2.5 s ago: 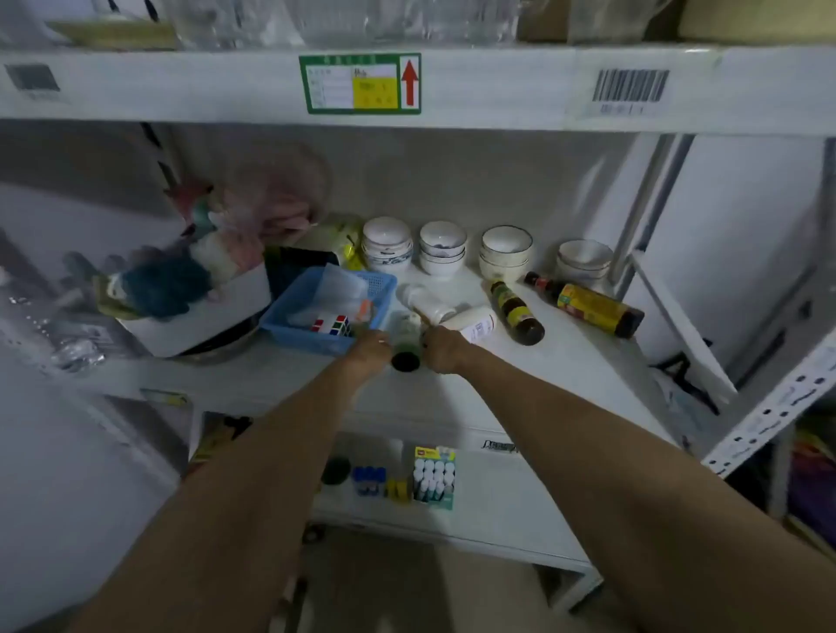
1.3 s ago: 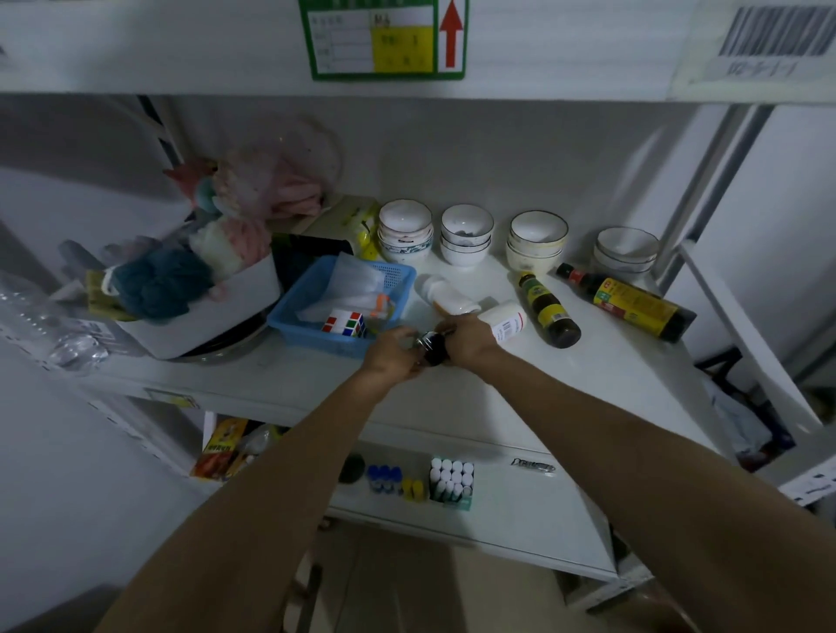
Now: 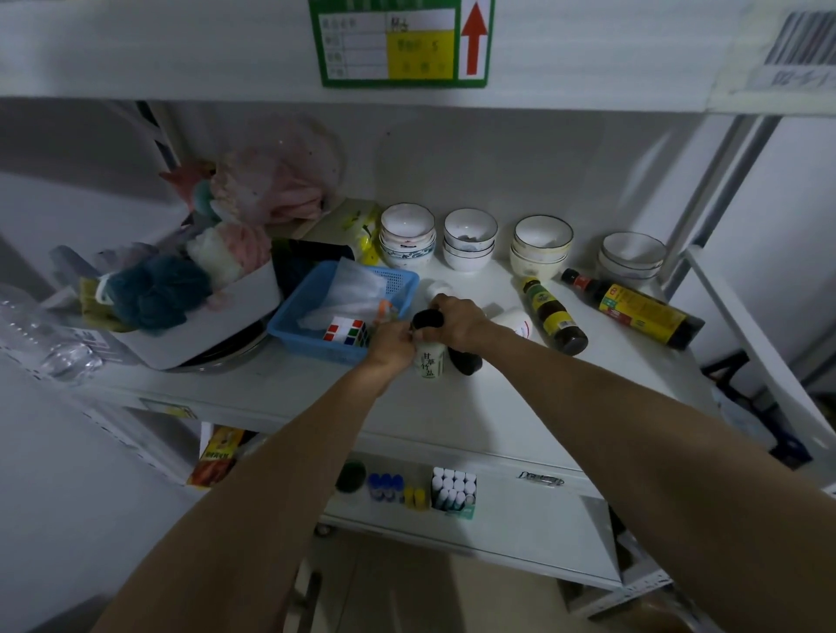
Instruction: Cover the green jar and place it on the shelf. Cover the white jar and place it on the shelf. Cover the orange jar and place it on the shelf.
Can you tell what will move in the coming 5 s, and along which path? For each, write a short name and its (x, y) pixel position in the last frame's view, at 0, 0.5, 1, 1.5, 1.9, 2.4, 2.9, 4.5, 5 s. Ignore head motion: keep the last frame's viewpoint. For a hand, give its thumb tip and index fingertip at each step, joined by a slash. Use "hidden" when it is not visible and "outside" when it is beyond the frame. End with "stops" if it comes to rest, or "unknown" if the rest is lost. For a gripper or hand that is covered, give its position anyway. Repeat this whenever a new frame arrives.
white jar with red label and black lid: (509, 328) (485, 340) (487, 360) (505, 334) (509, 343) (508, 343) (502, 343) stops
orange jar with white lid: (440, 292) (440, 292) (440, 292) (440, 292) (440, 292) (440, 292) (440, 292) (456, 306) (460, 310)
left hand: (409, 342)/(420, 341) (474, 363)/(474, 372) (478, 368)/(487, 367) (469, 329)/(479, 318) (483, 343)/(495, 325) (497, 349)/(512, 351) (488, 342)/(505, 345) unknown
right hand: (413, 335)/(435, 315) (521, 325)/(505, 297) (508, 372)/(489, 331) (507, 351)/(511, 319) (513, 356)/(513, 322) (500, 330)/(515, 309) (490, 332)/(508, 307) (471, 295)/(479, 298) (486, 298)/(489, 301)

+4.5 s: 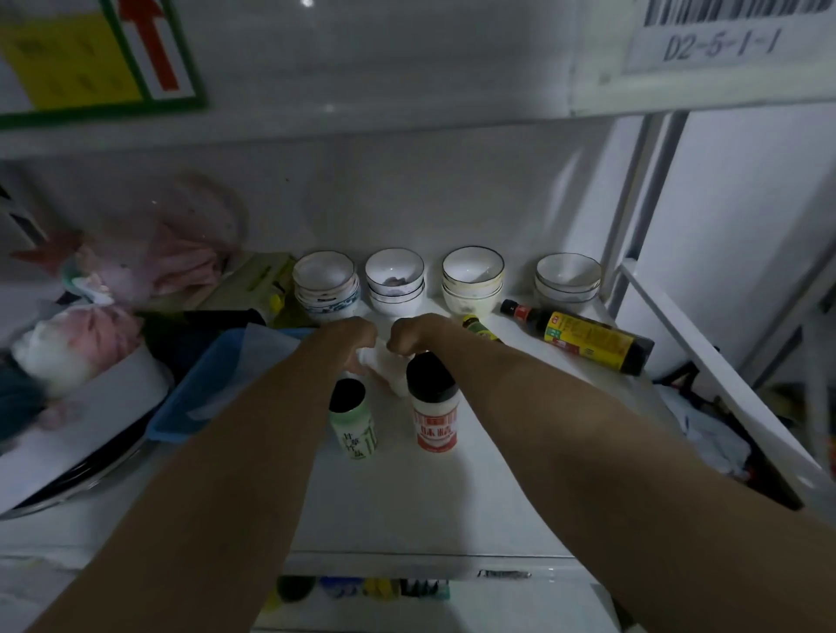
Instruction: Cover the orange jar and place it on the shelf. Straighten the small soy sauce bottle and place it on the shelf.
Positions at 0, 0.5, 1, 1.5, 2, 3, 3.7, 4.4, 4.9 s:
orange jar with white lid: (384, 363) (390, 365) (403, 333) (424, 333) (434, 332) (447, 341) stops
small soy sauce bottle with yellow cap: (481, 332) (481, 332) (481, 332) (481, 332) (481, 332) (481, 332) (501, 352) (519, 347) (534, 357)
right hand: (399, 348)/(407, 352) (416, 349)/(419, 353) (432, 341)/(427, 334) (416, 311)/(424, 322) (424, 332)/(431, 307) (460, 300)/(476, 298) (496, 357)/(514, 361) (528, 380)/(522, 363) (529, 388)/(538, 367)

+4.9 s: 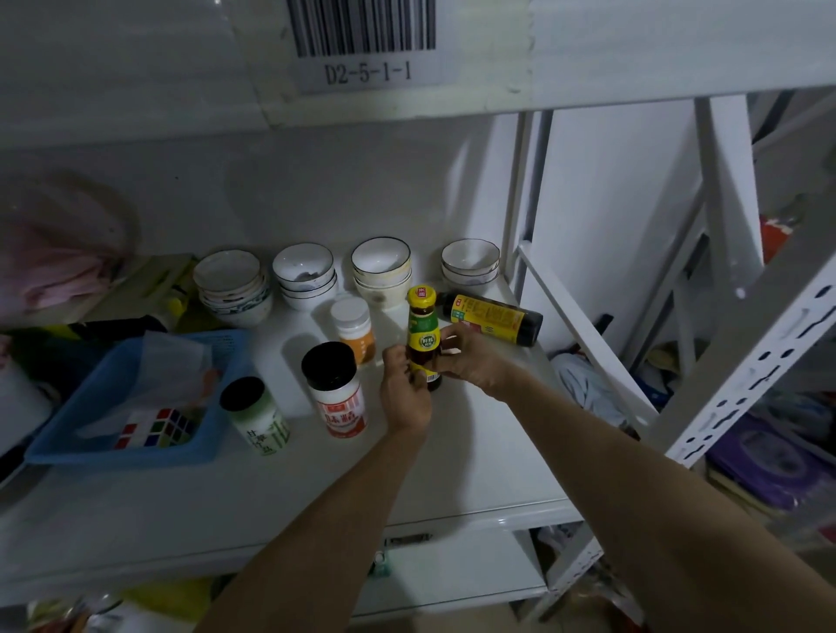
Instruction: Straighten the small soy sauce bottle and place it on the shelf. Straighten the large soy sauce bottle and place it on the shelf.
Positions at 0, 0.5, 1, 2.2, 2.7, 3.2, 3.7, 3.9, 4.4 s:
small soy sauce bottle with yellow cap: (423, 338) (419, 340) (406, 341) stops
large soy sauce bottle with black cap: (485, 316) (485, 316) (485, 316) (477, 312) (479, 323) (486, 349) (482, 322) stops
left hand: (418, 376)/(410, 355) (415, 382)/(413, 372) (409, 387)/(399, 375) (469, 368)/(463, 361) (485, 334)/(491, 339) (483, 376)/(485, 364) (476, 380)/(461, 335) (473, 381)/(468, 332) (470, 375)/(461, 345)
right hand: (427, 368)/(438, 347) (428, 376)/(434, 358) (431, 373)/(436, 358) (502, 317)/(503, 296) (485, 349)/(497, 329) (490, 363)/(507, 354) (490, 380)/(497, 342) (486, 383)/(488, 342) (468, 384)/(482, 334)

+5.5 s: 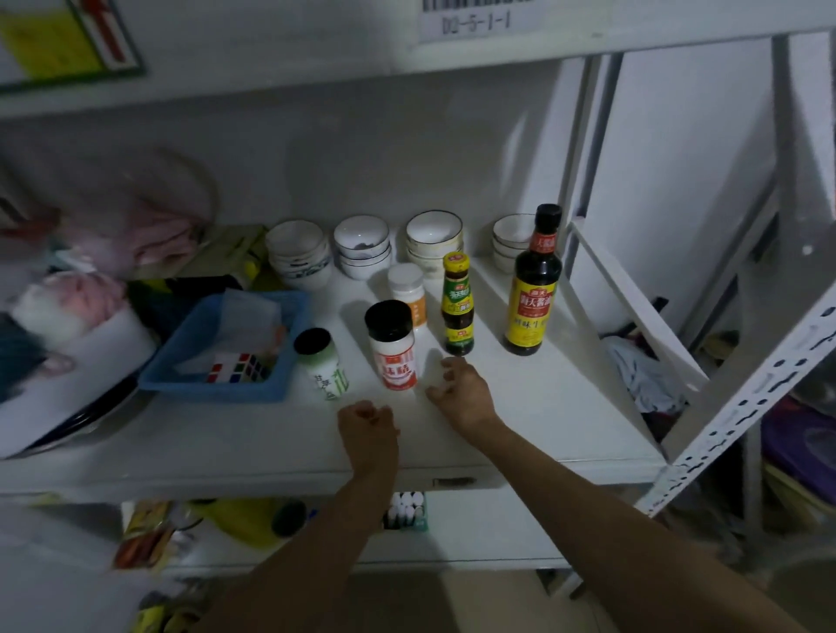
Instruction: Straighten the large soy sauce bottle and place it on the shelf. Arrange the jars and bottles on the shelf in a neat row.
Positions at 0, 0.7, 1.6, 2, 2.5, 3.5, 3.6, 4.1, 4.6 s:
white jar with red label and black lid: (393, 346) (384, 340) (366, 333) stops
orange jar with white lid: (408, 296) (408, 296) (408, 296) (408, 296) (409, 295) (419, 340) stops
left hand: (384, 412)/(374, 406) (348, 380)/(326, 377) (370, 389)/(360, 394) (421, 339)/(399, 324) (431, 311)/(395, 305) (439, 363)/(402, 347) (436, 362)/(408, 354) (439, 374)/(421, 376) (519, 353)/(506, 325)
right hand: (427, 389)/(443, 364) (374, 379)/(402, 355) (416, 371)/(425, 357) (452, 347)/(486, 320) (447, 338)/(468, 329) (444, 360)/(467, 345) (442, 361)/(467, 346) (509, 360)/(520, 353) (514, 341)/(538, 318)

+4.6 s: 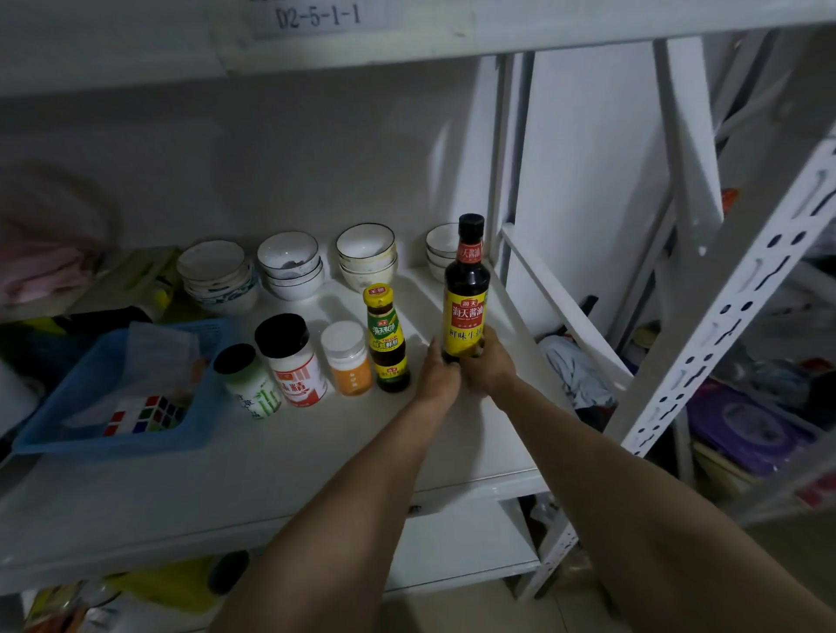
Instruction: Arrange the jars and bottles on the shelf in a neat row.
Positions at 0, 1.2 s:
large soy sauce bottle with black cap: (465, 296) (432, 317)
left hand: (455, 366)/(441, 337) (416, 412)/(424, 396)
right hand: (449, 354)/(472, 327) (431, 404)/(440, 397)

